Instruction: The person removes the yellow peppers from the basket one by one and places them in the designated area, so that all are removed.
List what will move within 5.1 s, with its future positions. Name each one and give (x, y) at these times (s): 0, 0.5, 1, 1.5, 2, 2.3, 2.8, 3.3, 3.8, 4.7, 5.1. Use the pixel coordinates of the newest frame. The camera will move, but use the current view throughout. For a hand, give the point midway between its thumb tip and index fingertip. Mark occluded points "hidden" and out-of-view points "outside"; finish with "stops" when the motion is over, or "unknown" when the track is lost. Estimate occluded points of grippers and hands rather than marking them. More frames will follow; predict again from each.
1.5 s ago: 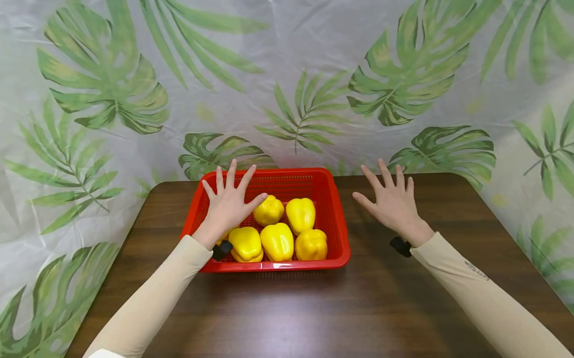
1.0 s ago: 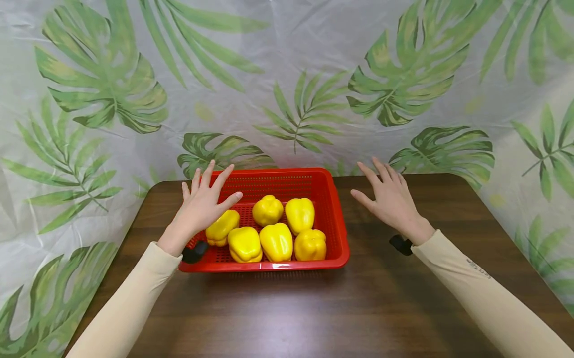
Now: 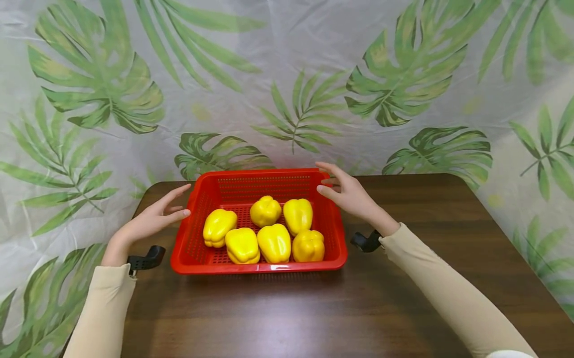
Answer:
yellow bell pepper: (298, 216) (298, 216) (298, 216) (298, 216) (295, 216) (294, 216) (292, 209) (295, 202) (303, 192) (334, 184) (347, 183)
left hand: (195, 198) (206, 207) stops
right hand: (320, 176) (308, 184) (302, 193) (298, 202) (296, 207) (297, 208) (296, 201) (299, 193) (309, 183) (341, 175) (354, 173)

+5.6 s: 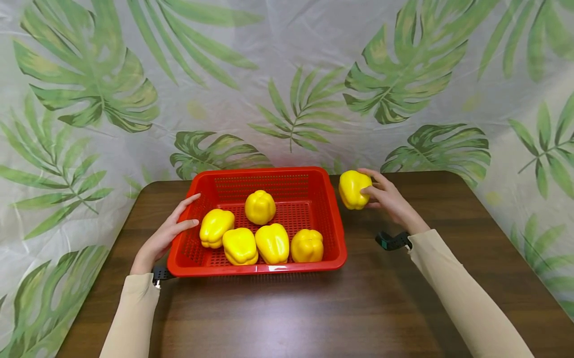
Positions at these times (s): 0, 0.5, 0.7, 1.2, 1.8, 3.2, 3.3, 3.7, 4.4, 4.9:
yellow bell pepper: (355, 189) (355, 199) stops
right hand: (364, 179) (362, 190) (362, 191) (364, 193) (373, 186) (322, 180) (316, 181) (295, 192) (279, 217) (276, 229)

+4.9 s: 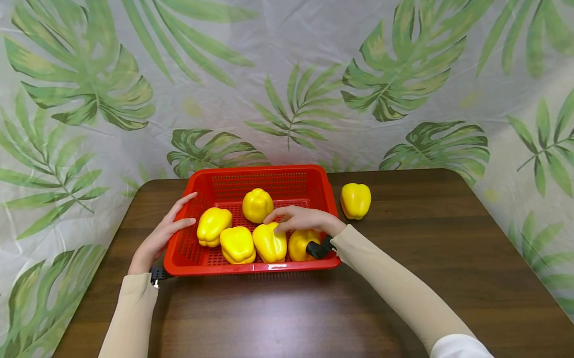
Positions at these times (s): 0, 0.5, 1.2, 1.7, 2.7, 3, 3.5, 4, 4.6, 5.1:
yellow bell pepper: (270, 243) (269, 242) (270, 240) (271, 231) (279, 215) (284, 212) (297, 202) (314, 194) (330, 188) (348, 188)
right hand: (274, 228) (274, 231) (274, 232) (273, 219) (283, 204) (288, 200) (303, 190) (320, 181) (337, 176) (356, 175)

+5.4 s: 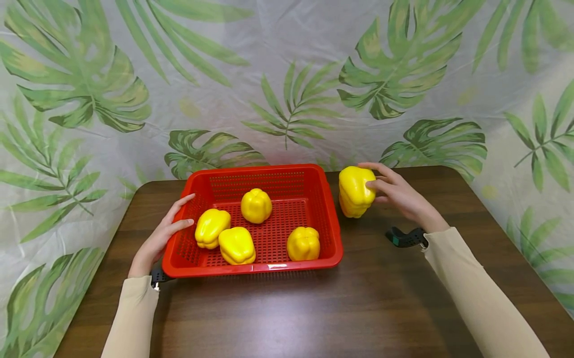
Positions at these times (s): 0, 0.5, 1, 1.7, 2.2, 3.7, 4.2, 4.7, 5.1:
yellow bell pepper: (357, 186) (374, 188) (386, 189) (387, 194) (385, 197) stops
right hand: (365, 173) (382, 175) (393, 176) (395, 182) (394, 186) (395, 173) (368, 173) (342, 175) (319, 178)

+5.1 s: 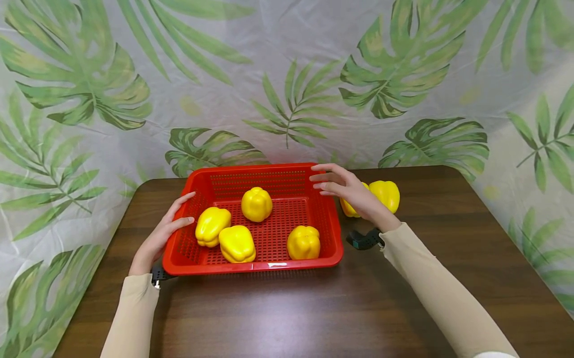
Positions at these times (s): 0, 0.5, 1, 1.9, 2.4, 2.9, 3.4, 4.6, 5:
yellow bell pepper: (237, 244) (237, 244) (237, 244) (237, 244) (236, 244) (237, 243) (240, 240) (257, 217) (269, 211)
right hand: (320, 177) (287, 190) (267, 203) (247, 226) (244, 235) (242, 236) (244, 233) (263, 210) (274, 203)

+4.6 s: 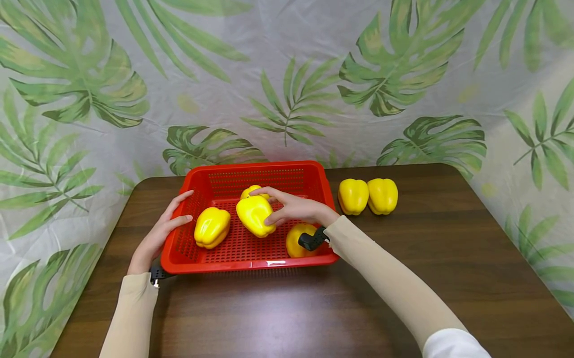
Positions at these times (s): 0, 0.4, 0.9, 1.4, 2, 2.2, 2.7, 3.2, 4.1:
yellow bell pepper: (256, 216) (267, 210) (284, 200) (300, 193) (323, 184) (333, 184) (351, 185) (370, 185) (401, 188)
right hand: (262, 208) (273, 201) (291, 192) (306, 185) (332, 176) (341, 176) (360, 177) (378, 177) (411, 181)

